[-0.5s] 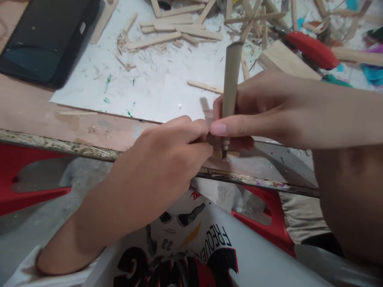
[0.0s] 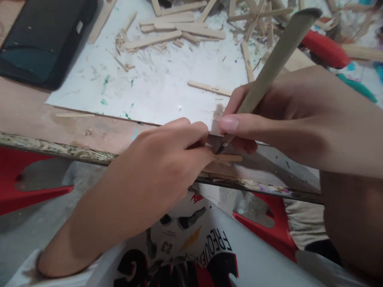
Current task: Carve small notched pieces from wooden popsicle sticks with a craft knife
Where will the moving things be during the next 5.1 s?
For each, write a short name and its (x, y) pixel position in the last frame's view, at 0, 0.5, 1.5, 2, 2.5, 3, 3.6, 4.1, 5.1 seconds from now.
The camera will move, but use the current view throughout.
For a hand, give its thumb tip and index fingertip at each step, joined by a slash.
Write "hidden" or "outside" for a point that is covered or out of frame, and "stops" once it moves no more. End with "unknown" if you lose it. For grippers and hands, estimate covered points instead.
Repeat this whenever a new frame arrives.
wooden-handled craft knife: (263, 81) (290, 97) (291, 103) (291, 99) (266, 83) (249, 88) (277, 87) (296, 162) (295, 172)
left hand: (203, 150)/(202, 166) (199, 149)/(199, 167) (197, 153)/(201, 169) (195, 151)/(198, 170) (198, 154)/(207, 166) (195, 154)/(203, 171) (197, 156)/(204, 168) (207, 156)/(198, 174) (197, 152)/(195, 171)
right hand: (208, 125)/(236, 146) (219, 140)/(232, 148) (235, 126)/(240, 146) (224, 130)/(233, 146) (215, 137)/(228, 152) (209, 138)/(224, 148) (225, 131)/(229, 140) (245, 172)/(244, 160) unknown

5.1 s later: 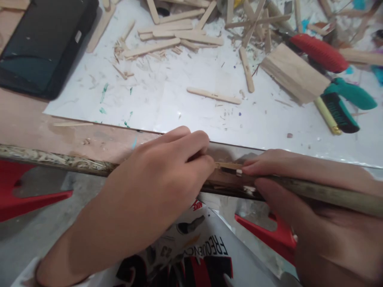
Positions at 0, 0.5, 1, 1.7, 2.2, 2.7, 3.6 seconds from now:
wooden-handled craft knife: (298, 184) (298, 190) (302, 202) (339, 206) (328, 197) (315, 190) (304, 160)
left hand: (197, 161)/(196, 179) (198, 162)/(197, 179) (199, 163)/(198, 179) (195, 166)/(206, 175) (197, 166)/(206, 174) (196, 166)/(204, 178) (201, 165)/(206, 171)

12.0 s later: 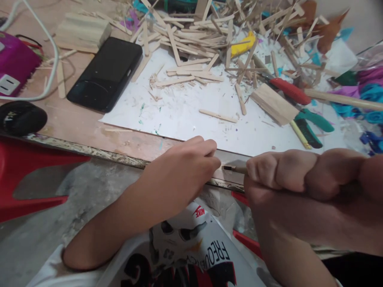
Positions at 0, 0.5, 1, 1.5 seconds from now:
wooden-handled craft knife: (241, 170) (236, 168) (231, 170) (239, 169)
left hand: (200, 169)/(203, 183) (202, 166)/(203, 182) (199, 167)/(199, 178) (192, 166)/(196, 180)
right hand: (380, 159)/(329, 193) (337, 148)/(323, 188) (294, 146)/(293, 185) (338, 133)/(321, 177)

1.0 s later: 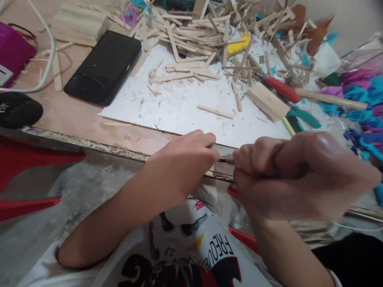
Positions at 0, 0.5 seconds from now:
wooden-handled craft knife: (230, 160) (238, 159)
right hand: (288, 134)/(287, 172) (326, 120)/(311, 164)

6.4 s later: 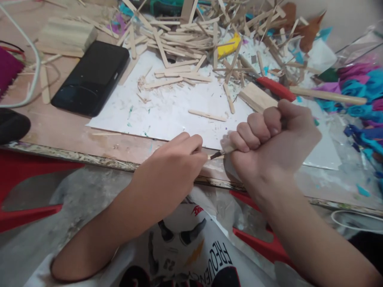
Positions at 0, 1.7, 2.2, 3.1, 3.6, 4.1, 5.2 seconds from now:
wooden-handled craft knife: (226, 150) (217, 159) (222, 152) (272, 136) (280, 195) (280, 184) hidden
left hand: (188, 158)/(194, 172) (186, 160)/(191, 174) (191, 160)/(197, 174) (197, 161)/(204, 169) (197, 159)/(203, 164) (196, 161)/(202, 164) (185, 166)/(200, 172)
right hand: (274, 103)/(278, 135) (260, 114)/(282, 153) (274, 96)/(282, 144) (264, 113)/(276, 143) (244, 178)/(238, 176) (251, 170)/(250, 171) unknown

